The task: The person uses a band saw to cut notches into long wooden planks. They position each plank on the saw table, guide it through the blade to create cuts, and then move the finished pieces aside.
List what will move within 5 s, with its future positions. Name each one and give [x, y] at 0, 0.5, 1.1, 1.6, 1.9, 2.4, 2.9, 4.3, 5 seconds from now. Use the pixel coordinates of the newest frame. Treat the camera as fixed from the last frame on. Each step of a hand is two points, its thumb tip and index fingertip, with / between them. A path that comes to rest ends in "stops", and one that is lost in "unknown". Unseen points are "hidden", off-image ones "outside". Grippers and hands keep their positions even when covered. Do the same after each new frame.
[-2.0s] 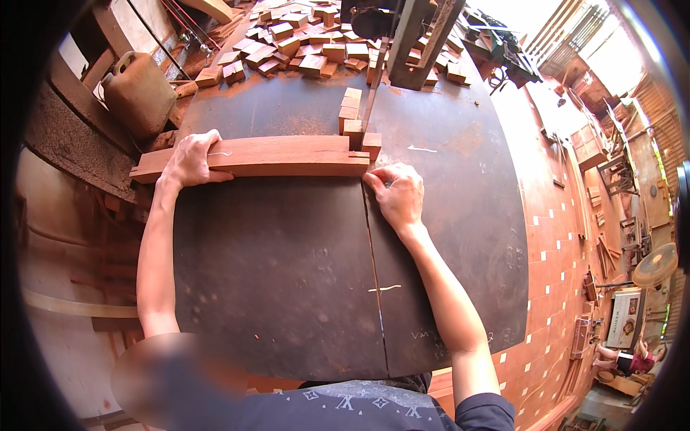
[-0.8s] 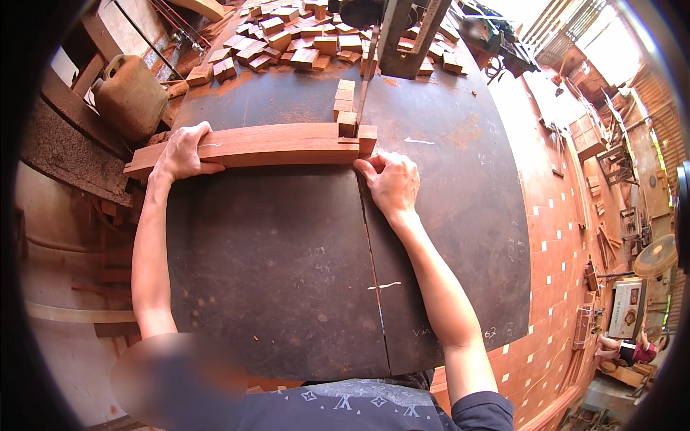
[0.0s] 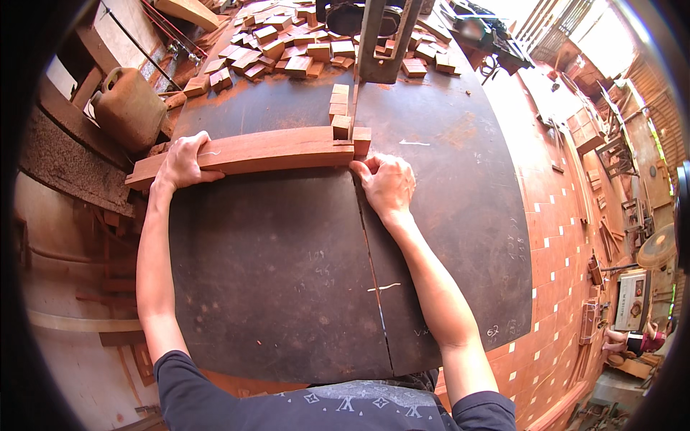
short notched wooden plank: [243, 152] [241, 152] [236, 178] [374, 261] [472, 293] [452, 390] [431, 397] [435, 386] [435, 386]
left hand: [219, 175]/[204, 148] [219, 174]/[204, 148] [218, 205]/[199, 179] [383, 306]/[377, 268] [496, 332]/[519, 316] [519, 286]/[510, 269] [523, 280]/[511, 265] [509, 305]/[506, 296] [521, 301]/[518, 297]
right hand: [354, 164]/[366, 165] [353, 165]/[364, 170] [348, 216]/[376, 175] [450, 330]/[485, 304] [495, 385]/[516, 373] [430, 409]/[429, 415] [410, 410]/[414, 418] [421, 358]/[418, 358] [485, 391]/[479, 392]

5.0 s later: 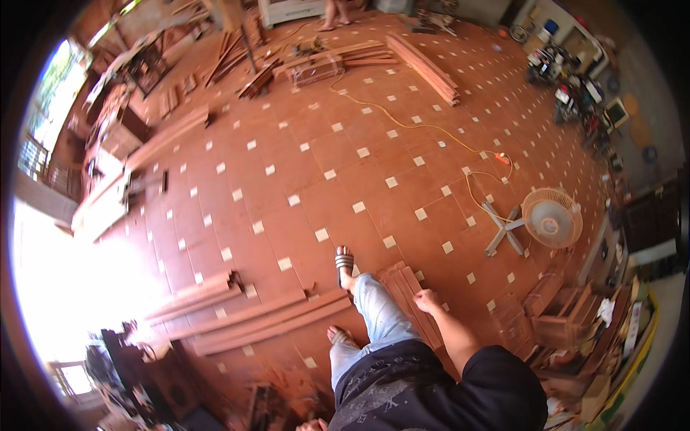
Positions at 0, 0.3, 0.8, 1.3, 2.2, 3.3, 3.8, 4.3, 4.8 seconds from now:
left hand: [313, 405]/[311, 407] [301, 329]/[300, 334] [301, 207]/[298, 218] [364, 97]/[358, 104] [421, 80]/[417, 85] [445, 89]/[434, 90] [440, 89]/[431, 89] [438, 90]/[435, 91] [433, 87]/[430, 88]
right hand: [411, 298]/[413, 298] [411, 289]/[414, 291] [432, 144]/[433, 146] [469, 167]/[468, 169] [475, 85]/[477, 86] [458, 109]/[454, 116] [452, 108]/[448, 112] [452, 110]/[447, 113] [453, 114]/[448, 122]

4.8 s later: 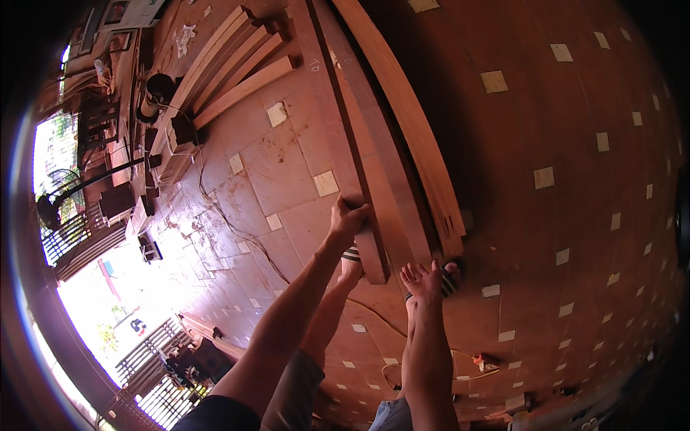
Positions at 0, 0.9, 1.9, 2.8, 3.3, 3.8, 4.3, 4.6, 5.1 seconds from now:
long curved wooden plank marked 10: [318, 70] [352, 64] [334, 320] [238, 394] [214, 388] [197, 376] [194, 374] [196, 369] [201, 375]
long curved wooden plank: [350, 92] hidden [365, 316] [232, 374] [212, 380] [197, 372] hidden hidden hidden
left hand: [369, 206]/[366, 199] [423, 190]/[408, 178] [324, 240]/[361, 233] [226, 408]/[223, 385] [215, 409]/[214, 392] [203, 393]/[200, 379] [190, 396]/[189, 387] [192, 396]/[193, 389] [197, 397]/[201, 389]
right hand: [436, 258]/[417, 264] [439, 245]/[434, 242] [441, 390]/[435, 386] [172, 360]/[181, 356] [149, 342]/[156, 340] [159, 350]/[164, 348] [155, 343]/[159, 341] [149, 332]/[153, 330] [154, 344]/[157, 341]

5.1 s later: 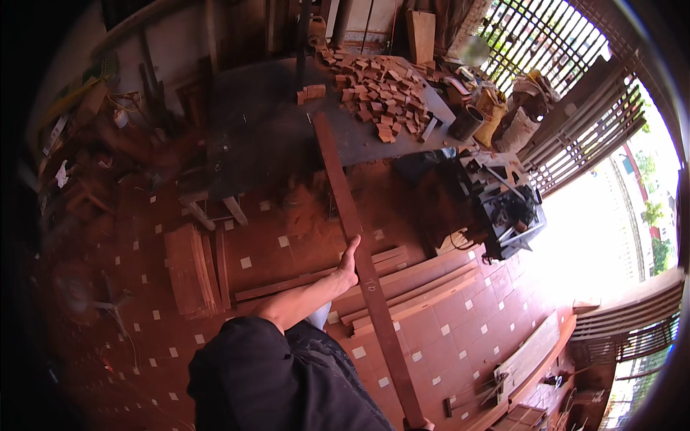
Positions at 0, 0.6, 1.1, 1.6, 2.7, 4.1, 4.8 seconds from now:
long curved wooden plank marked 10: [368, 275] [373, 208] [365, 176] [378, 182] [368, 152] [352, 98] [374, 194]
long curved wooden plank: hidden hidden hidden hidden hidden [344, 109] [360, 139]
left hand: [359, 236]/[364, 243] [358, 176]/[353, 191] [364, 161]/[353, 164] [376, 170]/[358, 166] [366, 137]/[344, 136] [368, 145]/[351, 146] [363, 169]/[359, 184]
right hand: [430, 406]/[424, 400] [448, 351]/[439, 348] [438, 334]/[429, 331] [458, 329]/[448, 327] [438, 310]/[427, 306] [380, 213]/[391, 206] [393, 356]/[410, 345]

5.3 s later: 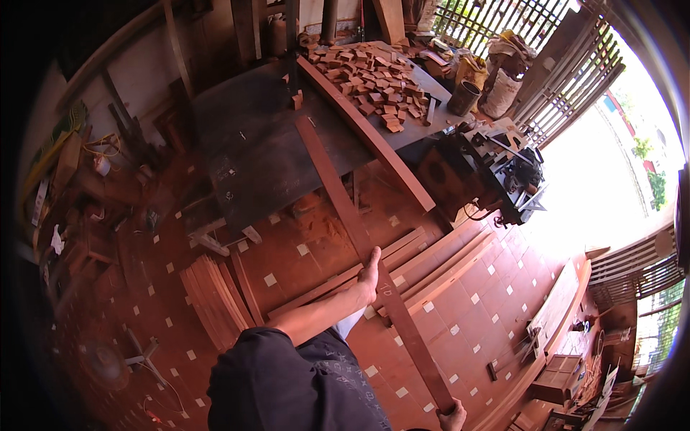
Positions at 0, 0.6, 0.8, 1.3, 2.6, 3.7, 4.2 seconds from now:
long curved wooden plank marked 10: [383, 286] [315, 203] [307, 200] [330, 215] stops
left hand: [377, 244]/[375, 258] [319, 237]/[312, 251] [340, 241]/[347, 251] [381, 273]/[381, 283] [547, 277]/[541, 277] [592, 284]/[589, 281] [601, 299]/[598, 295]
right hand: [438, 406]/[445, 398] [372, 295]/[377, 288] [380, 295]/[386, 287] [462, 380]/[463, 378] [537, 362]/[536, 361] [577, 363]/[576, 369] [574, 370]/[573, 378]

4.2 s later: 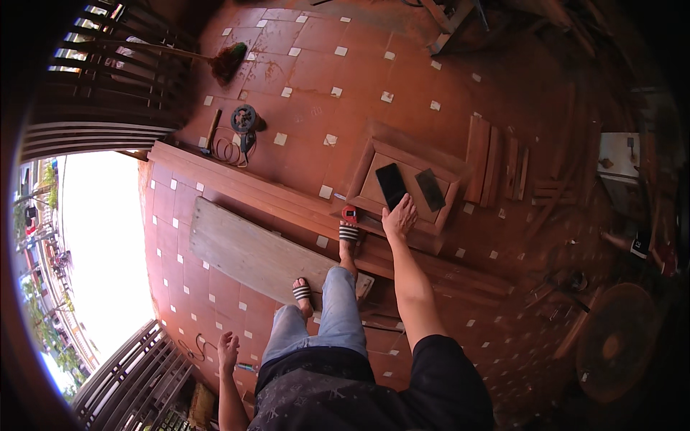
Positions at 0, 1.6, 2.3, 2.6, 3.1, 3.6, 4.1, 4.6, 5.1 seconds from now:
left hand: [235, 336]/[232, 332] [197, 270]/[197, 263] [271, 309]/[270, 301] [274, 321]/[273, 314] [284, 326]/[284, 321] [276, 328]/[275, 320] [310, 332]/[308, 324] [383, 353]/[379, 346] [442, 367]/[439, 363]
right hand: [384, 207]/[407, 191] [295, 355]/[296, 356] [286, 388]/[285, 386] [299, 404]/[298, 403] [337, 403]/[336, 401] [358, 401]/[358, 398] [348, 402]/[347, 402] [370, 405]/[368, 404] [407, 415]/[403, 413]

